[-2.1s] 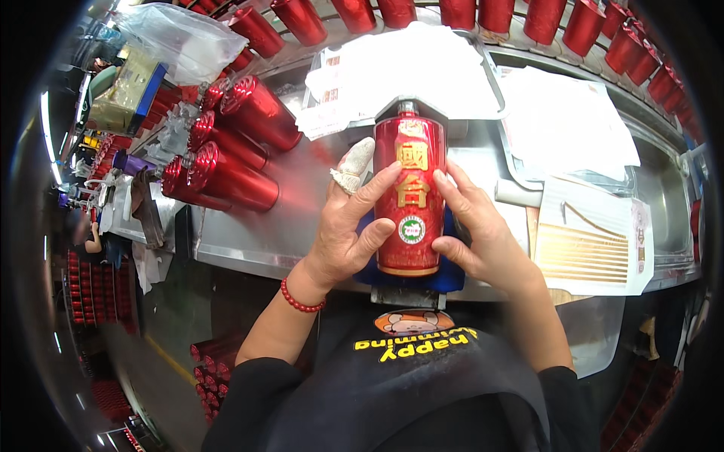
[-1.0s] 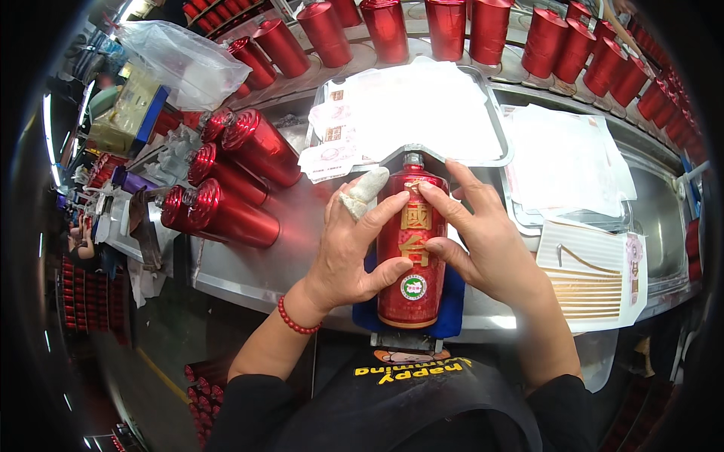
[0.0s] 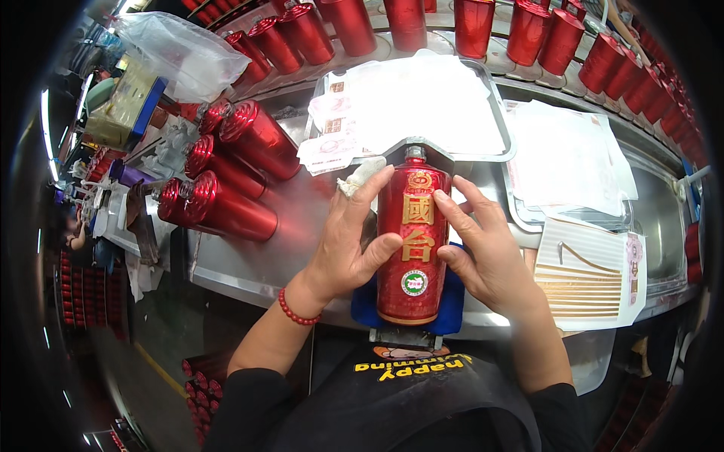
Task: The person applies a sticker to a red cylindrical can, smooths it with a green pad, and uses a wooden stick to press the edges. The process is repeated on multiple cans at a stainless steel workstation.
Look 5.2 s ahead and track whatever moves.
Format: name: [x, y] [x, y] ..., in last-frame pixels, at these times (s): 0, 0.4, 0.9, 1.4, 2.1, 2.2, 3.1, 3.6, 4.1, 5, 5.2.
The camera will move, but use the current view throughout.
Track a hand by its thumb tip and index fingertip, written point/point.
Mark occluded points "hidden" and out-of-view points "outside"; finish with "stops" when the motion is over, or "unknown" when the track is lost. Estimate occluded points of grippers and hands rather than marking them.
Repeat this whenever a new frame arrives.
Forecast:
green smoothing pad: hidden hidden hidden hidden hidden hidden [455, 282] [459, 272] [466, 273] stops
left hand: [405, 242]/[388, 170] [408, 204]/[389, 162] [406, 191]/[392, 162] [409, 175]/[401, 162] [412, 181]/[393, 157] [413, 203]/[383, 157] [411, 334]/[397, 267] [378, 299]/[367, 245] [376, 275]/[382, 255] [373, 279]/[378, 259] [374, 278]/[379, 260]
right hand: [437, 252]/[436, 194] [437, 254]/[437, 197] [434, 251]/[432, 197] [435, 250]/[432, 192] [440, 251]/[437, 192] [460, 233]/[457, 177] [439, 278]/[441, 266] [458, 251]/[462, 251] [470, 253]/[468, 252] stops

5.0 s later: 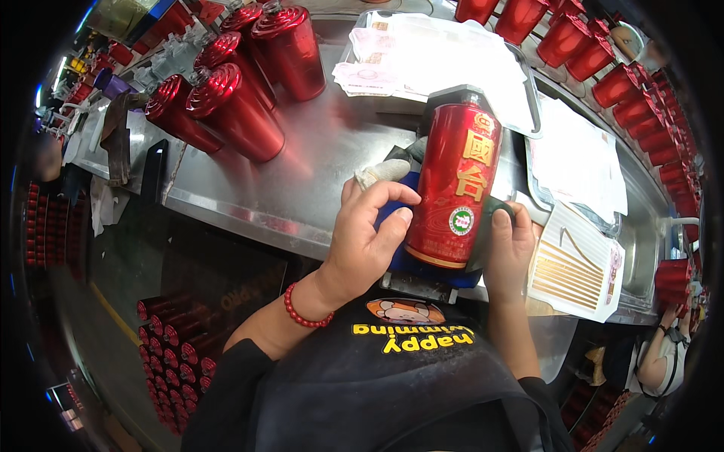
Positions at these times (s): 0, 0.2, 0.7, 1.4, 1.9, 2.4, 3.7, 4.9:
green smoothing pad: [488, 231] [487, 230] [489, 230] [489, 229] [487, 230] [496, 228] [501, 200] [521, 153]
left hand: [405, 215]/[413, 195] [406, 215]/[413, 197] [408, 212]/[413, 201] [416, 196]/[408, 196] [429, 262]/[411, 187] [427, 261]/[408, 183] [448, 278]/[472, 199] [456, 241]/[477, 155]
right hand: [499, 210]/[491, 210] [498, 210]/[491, 210] [498, 210]/[491, 211] [498, 210]/[491, 211] [496, 209]/[489, 210] [499, 211]/[500, 208] [504, 179]/[504, 183] [515, 138]/[517, 137]

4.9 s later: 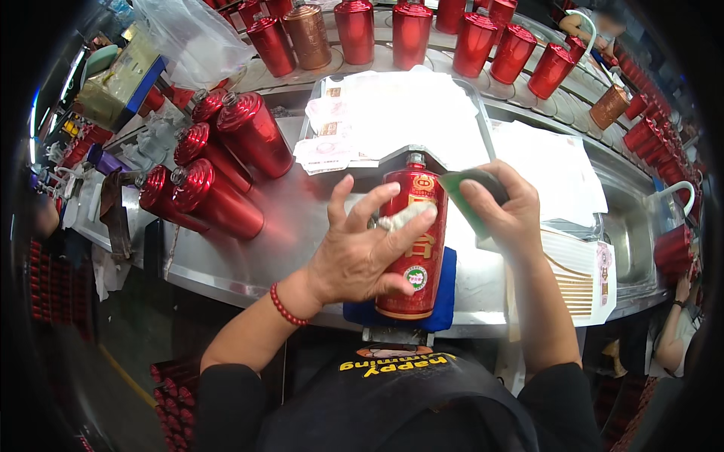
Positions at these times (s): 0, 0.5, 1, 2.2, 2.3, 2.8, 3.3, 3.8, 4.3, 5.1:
green smoothing pad: [473, 199] [415, 236] hidden [438, 265] [453, 263] [431, 233] [394, 279] [433, 272] [511, 250] [435, 293]
left hand: [418, 295]/[428, 212] [376, 299]/[354, 225] [404, 311]/[367, 239] [403, 318]/[376, 258] [400, 323]/[374, 253] [398, 273]/[398, 205] [376, 262]/[371, 202] [395, 318]/[385, 263] [385, 320]/[366, 260] [398, 326]/[370, 257]
right hand: [464, 187]/[467, 184] [418, 233]/[425, 212] [409, 267]/[416, 254] [438, 256]/[440, 251] [448, 250]/[447, 248] [437, 217]/[432, 218] [409, 294]/[413, 275] [434, 258]/[434, 253] [535, 241]/[522, 235] [436, 299]/[438, 284]

